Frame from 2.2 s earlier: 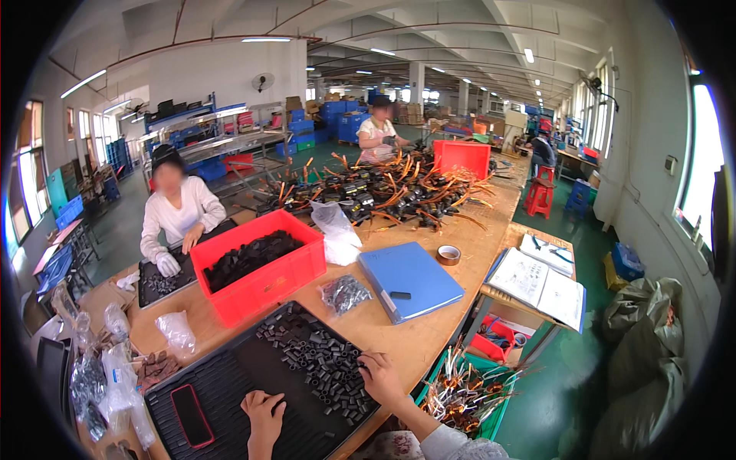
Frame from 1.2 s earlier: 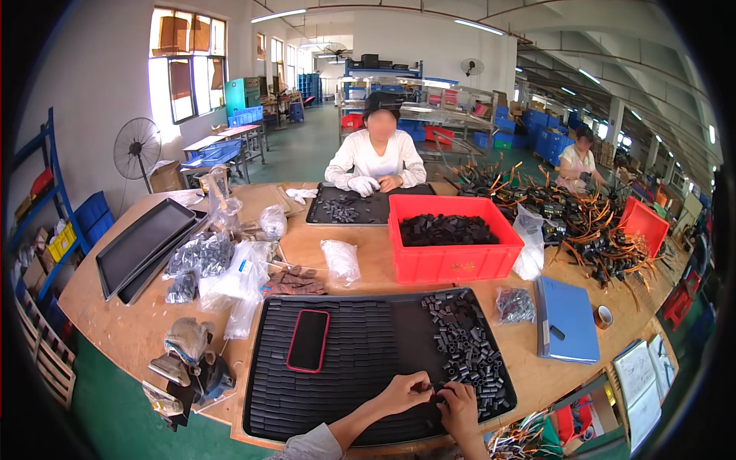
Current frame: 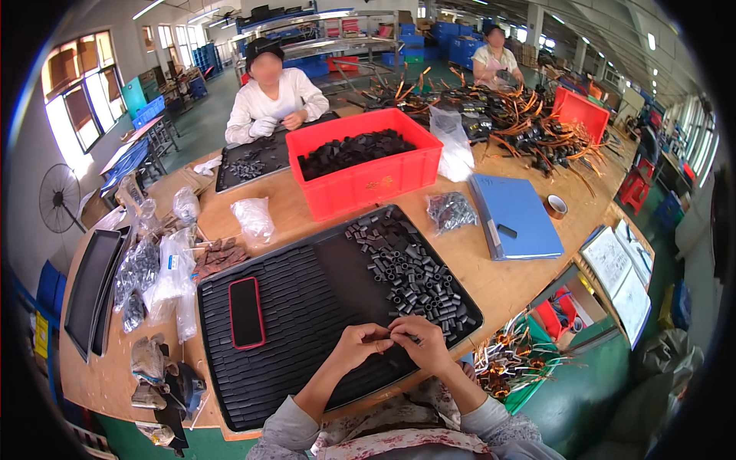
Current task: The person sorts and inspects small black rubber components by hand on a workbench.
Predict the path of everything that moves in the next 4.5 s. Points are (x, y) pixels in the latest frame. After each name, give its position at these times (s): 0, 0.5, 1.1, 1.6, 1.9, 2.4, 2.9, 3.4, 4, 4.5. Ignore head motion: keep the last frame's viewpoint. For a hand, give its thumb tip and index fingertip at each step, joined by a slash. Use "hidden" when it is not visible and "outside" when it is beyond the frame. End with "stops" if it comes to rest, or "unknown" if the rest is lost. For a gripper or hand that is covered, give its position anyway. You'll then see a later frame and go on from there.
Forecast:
small black rubber component: hidden hidden hidden hidden hidden hidden hidden hidden (372, 320) (393, 326)
left hand: (390, 342)/(392, 334) (356, 307)/(357, 298) (387, 317)/(380, 304) (385, 316)/(381, 309) (393, 331)/(391, 324) (384, 320)/(386, 312) (346, 302)/(352, 293) (351, 309)/(355, 304) (371, 311)/(365, 312) (397, 335)/(395, 324)
right hand: (395, 335)/(395, 330) (458, 290)/(454, 275) (428, 310)/(432, 304) (401, 330)/(401, 321) (398, 321)/(400, 304) (416, 316)/(418, 308) (465, 313)/(471, 305) (411, 322)/(416, 310) (385, 357)/(380, 349) (406, 325)/(407, 321)

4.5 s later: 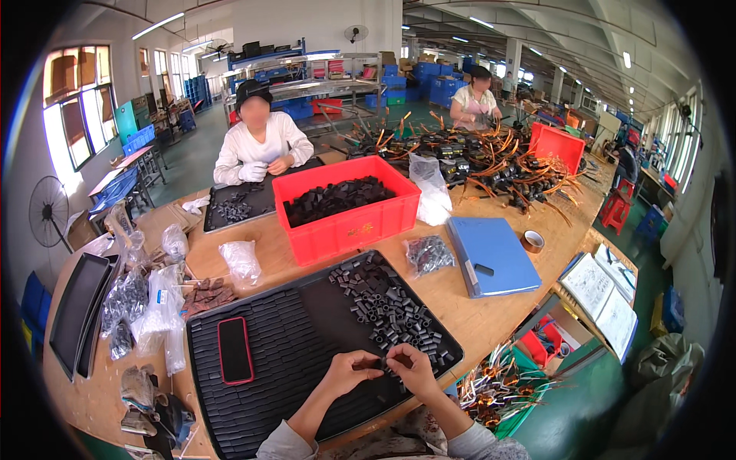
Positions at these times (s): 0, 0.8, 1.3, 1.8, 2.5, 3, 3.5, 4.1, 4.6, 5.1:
small black rubber component: hidden hidden hidden hidden hidden (339, 360) (350, 363) (362, 349) hidden hidden
left hand: (381, 372)/(379, 362) (378, 360)/(382, 354) (377, 359)/(383, 352) (332, 337)/(333, 329) (345, 358)/(342, 344) (352, 360)/(344, 363) (361, 369)/(356, 362) (357, 350)/(363, 344) (328, 342)/(331, 329) (341, 352)/(336, 332)
right hand: (389, 362)/(390, 358) (383, 370)/(384, 348) (384, 371)/(377, 351) (383, 403)/(380, 396) (388, 312)/(383, 302) (378, 351)/(371, 340) (366, 352)/(369, 345) (377, 359)/(376, 352) (403, 320)/(401, 312) (379, 319)/(378, 304)

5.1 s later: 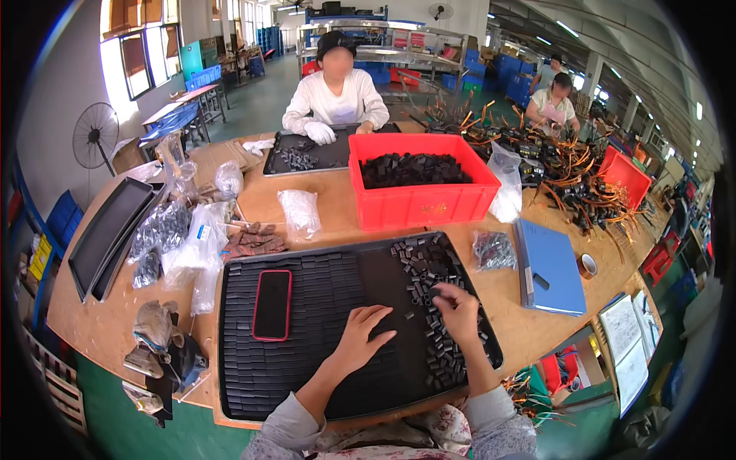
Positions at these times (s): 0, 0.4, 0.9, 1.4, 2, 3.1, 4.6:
blue binder folder: (550, 268) (550, 268) (550, 268) (550, 268) (550, 268) (550, 268) (585, 216)
flat black rectangular piece: (541, 281) (541, 281) (541, 281) (541, 281) (541, 281) (539, 295) (499, 318)
small black rubber component: (437, 293) (383, 331) (396, 337) hidden hidden hidden hidden
left hand: (387, 329)/(388, 308) (395, 334)/(392, 328) (402, 344)/(399, 337) (381, 306)/(387, 291) (368, 310)/(374, 299) (401, 356)/(399, 352) (424, 359)/(422, 355)
right hand: (433, 304)/(437, 288) (414, 324)/(410, 311) (408, 334)/(409, 329) (432, 294)/(431, 286) (438, 275)/(435, 269) (529, 295)/(533, 284) (614, 219)/(615, 215)

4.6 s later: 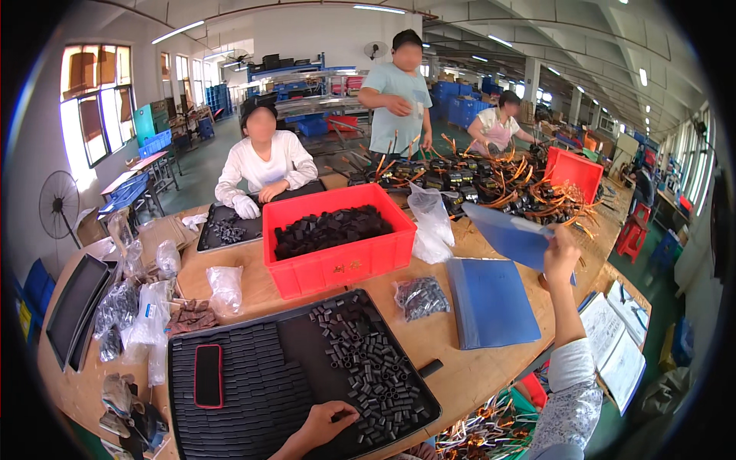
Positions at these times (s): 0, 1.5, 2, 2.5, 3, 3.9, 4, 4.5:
large black tray: (297, 382) (297, 382) (297, 382) (299, 387) (280, 402) (274, 409) (274, 409) (270, 414)
left hand: (357, 416)/(357, 412) (366, 421)/(367, 417) (317, 411)/(318, 406) (333, 421)/(334, 417) (186, 429)/(171, 416) (178, 459)/(175, 454) (177, 459)/(174, 455) (267, 424)/(268, 417)
right hand: (552, 233)/(552, 228) (401, 374)/(393, 370) (409, 347)/(406, 339) (418, 339)/(417, 333) (426, 354)/(426, 347) (403, 355)/(403, 349) (401, 356)/(402, 350) (336, 357)/(332, 339)

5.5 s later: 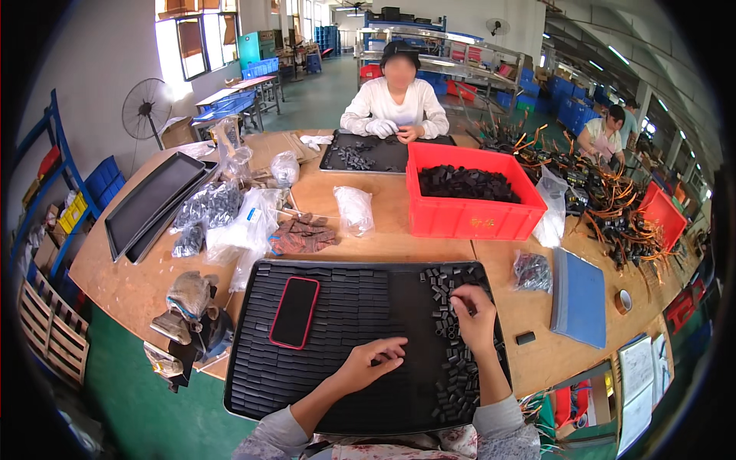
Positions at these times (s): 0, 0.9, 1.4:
small black rubber component: (381, 358) (398, 367) (402, 364)
left hand: (400, 361)/(405, 343) (410, 375)/(405, 370) (404, 375)/(404, 367)
right hand: (455, 301)/(456, 296) (439, 340)/(438, 329) (411, 364)/(413, 357)

